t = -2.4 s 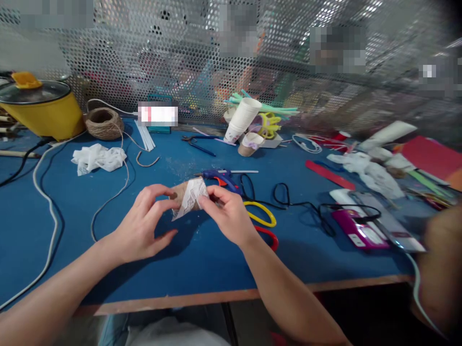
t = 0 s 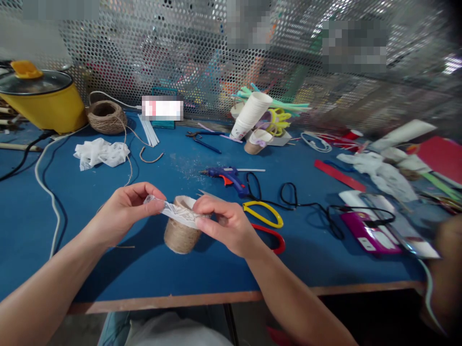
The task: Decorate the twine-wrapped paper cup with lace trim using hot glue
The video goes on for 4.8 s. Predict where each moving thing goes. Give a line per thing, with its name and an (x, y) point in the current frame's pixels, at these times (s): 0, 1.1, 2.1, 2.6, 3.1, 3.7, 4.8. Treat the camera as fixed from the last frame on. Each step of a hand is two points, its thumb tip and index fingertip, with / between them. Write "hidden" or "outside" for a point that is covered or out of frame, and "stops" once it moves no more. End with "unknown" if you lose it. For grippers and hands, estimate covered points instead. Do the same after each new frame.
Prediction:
twine-wrapped paper cup: (183, 227) (183, 250) (186, 230) (188, 241) (191, 246) (194, 252) (184, 247)
white lace trim strip: (176, 212) (184, 229) (183, 221) (184, 226) (186, 229) (186, 238) (182, 234)
left hand: (167, 203)/(162, 202) (171, 213)/(165, 213) (173, 214)/(169, 214) (175, 218)/(175, 211) (172, 226)/(175, 217) (175, 234)/(175, 229) (177, 230)/(174, 230)
right hand: (196, 220)/(194, 223) (199, 235)/(201, 237) (193, 221)/(193, 223) (196, 225)/(197, 228) (199, 227)/(201, 230) (199, 231)/(200, 234) (191, 230)/(188, 228)

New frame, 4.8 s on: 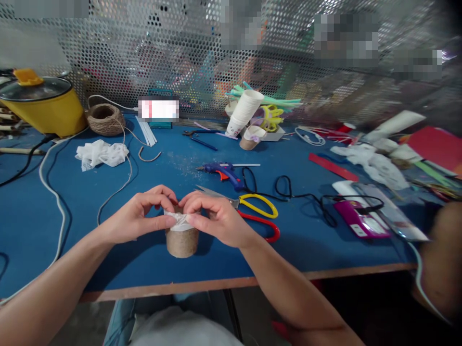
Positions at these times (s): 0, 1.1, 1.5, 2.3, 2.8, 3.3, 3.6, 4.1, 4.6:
twine-wrapped paper cup: (183, 234) (179, 239) (178, 213) (173, 211) (169, 193) (171, 195) (170, 194) (170, 195) (167, 194)
white lace trim strip: (180, 222) (177, 230) (180, 203) (186, 212) (183, 198) (184, 198) (183, 196) (188, 196) (183, 192)
left hand: (175, 219)/(173, 220) (172, 225)/(171, 226) (179, 204)/(170, 200) (180, 217)/(178, 179) (178, 206)/(165, 168) (175, 204)/(166, 170) (167, 194)/(171, 174) (159, 184)/(173, 181) (152, 177)/(173, 180)
right hand: (189, 217)/(186, 217) (184, 230)/(187, 233) (188, 209)/(192, 216) (188, 209)/(189, 211) (188, 203)/(193, 204) (188, 205)/(193, 212) (189, 205)/(193, 211) (195, 197)/(194, 199) (226, 167)/(221, 172)

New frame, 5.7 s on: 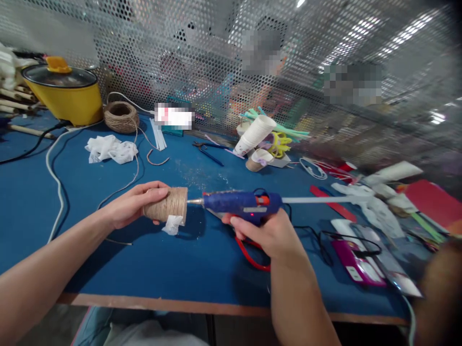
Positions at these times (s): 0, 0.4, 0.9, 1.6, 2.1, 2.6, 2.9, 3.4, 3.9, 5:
blue hot glue gun: (242, 206) (237, 218) (236, 219) (238, 217) (237, 219) (237, 221) (236, 223) (235, 225) (237, 224) (242, 222)
right hand: (228, 215)/(227, 217) (228, 228)/(230, 233) (228, 228)/(228, 226) (229, 227)/(227, 225) (228, 227)/(227, 224) (229, 229)/(227, 225) (228, 230)/(226, 227) (230, 232)/(227, 229) stops

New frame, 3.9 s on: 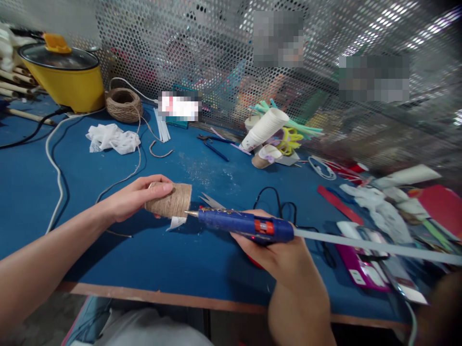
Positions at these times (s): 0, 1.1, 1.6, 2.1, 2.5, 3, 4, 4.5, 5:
white lace trim strip: (177, 222) (175, 228) (175, 229) (175, 231) (175, 233) (175, 235) stops
blue hot glue gun: (245, 225) (251, 223) (250, 227) (254, 221) (255, 222) (256, 218) stops
left hand: (176, 186)/(176, 193) (177, 193)/(178, 191) (177, 193)/(178, 191) (177, 196)/(180, 192) (177, 199)/(180, 191) (176, 204)/(180, 192) (175, 211)/(181, 191) stops
right hand: (234, 229)/(231, 226) (238, 229)/(235, 227) (236, 231)/(232, 227) (239, 227)/(235, 224) (240, 227)/(237, 225) (242, 223)/(242, 227) (243, 223)/(243, 226) (241, 222)/(241, 220) (243, 223)/(243, 227)

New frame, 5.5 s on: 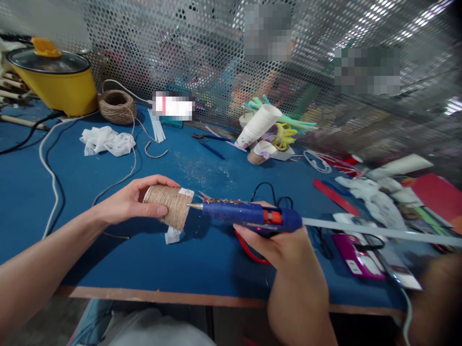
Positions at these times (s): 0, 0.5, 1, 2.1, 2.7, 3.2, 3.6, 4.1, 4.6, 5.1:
twine-wrapped paper cup: (169, 207) (169, 205) (168, 203) (166, 197) (165, 197) stops
white lace trim strip: (173, 235) (173, 234) (173, 232) (176, 222) (176, 218) (176, 220) stops
blue hot glue gun: (252, 216) (253, 214) (250, 219) (246, 224) (245, 222) (244, 223) (246, 223) (245, 223) (243, 223) (247, 222)
left hand: (170, 210)/(177, 189) (170, 206)/(176, 188) (171, 202)/(176, 188) (169, 185)/(173, 189) (170, 181)/(172, 191) (170, 184)/(169, 193) (171, 183)/(171, 192) (170, 182)/(169, 193) (170, 183)/(168, 194) (170, 185)/(172, 193)

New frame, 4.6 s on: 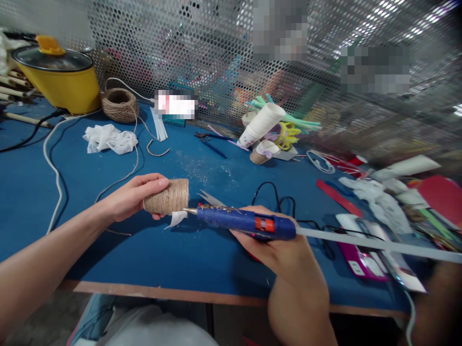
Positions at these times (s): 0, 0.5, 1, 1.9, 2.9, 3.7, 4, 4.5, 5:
twine-wrapped paper cup: (167, 197) (168, 199) (169, 201) (173, 197) (170, 204) (195, 192) (192, 199) (178, 227) (175, 228)
white lace trim strip: (178, 218) (178, 221) (177, 225) (185, 228) (183, 226) (205, 193) (201, 199) (182, 209) (181, 209)
blue hot glue gun: (245, 222) (250, 221) (251, 217) (234, 172) (231, 176) stops
left hand: (172, 181)/(171, 192) (173, 183)/(175, 192) (174, 188)/(177, 192) (164, 195)/(177, 186) (168, 188)/(188, 190) (176, 206)/(193, 210) (182, 213)/(192, 218) (172, 189)/(165, 191) (172, 189)/(165, 195)
right hand: (234, 227)/(231, 221) (236, 226)/(234, 221) (236, 223)/(233, 220) (230, 168)/(232, 183) (195, 220)/(194, 224) (209, 198)/(206, 199) (205, 205)/(204, 204) (194, 223)/(206, 229) (186, 220)/(191, 228)

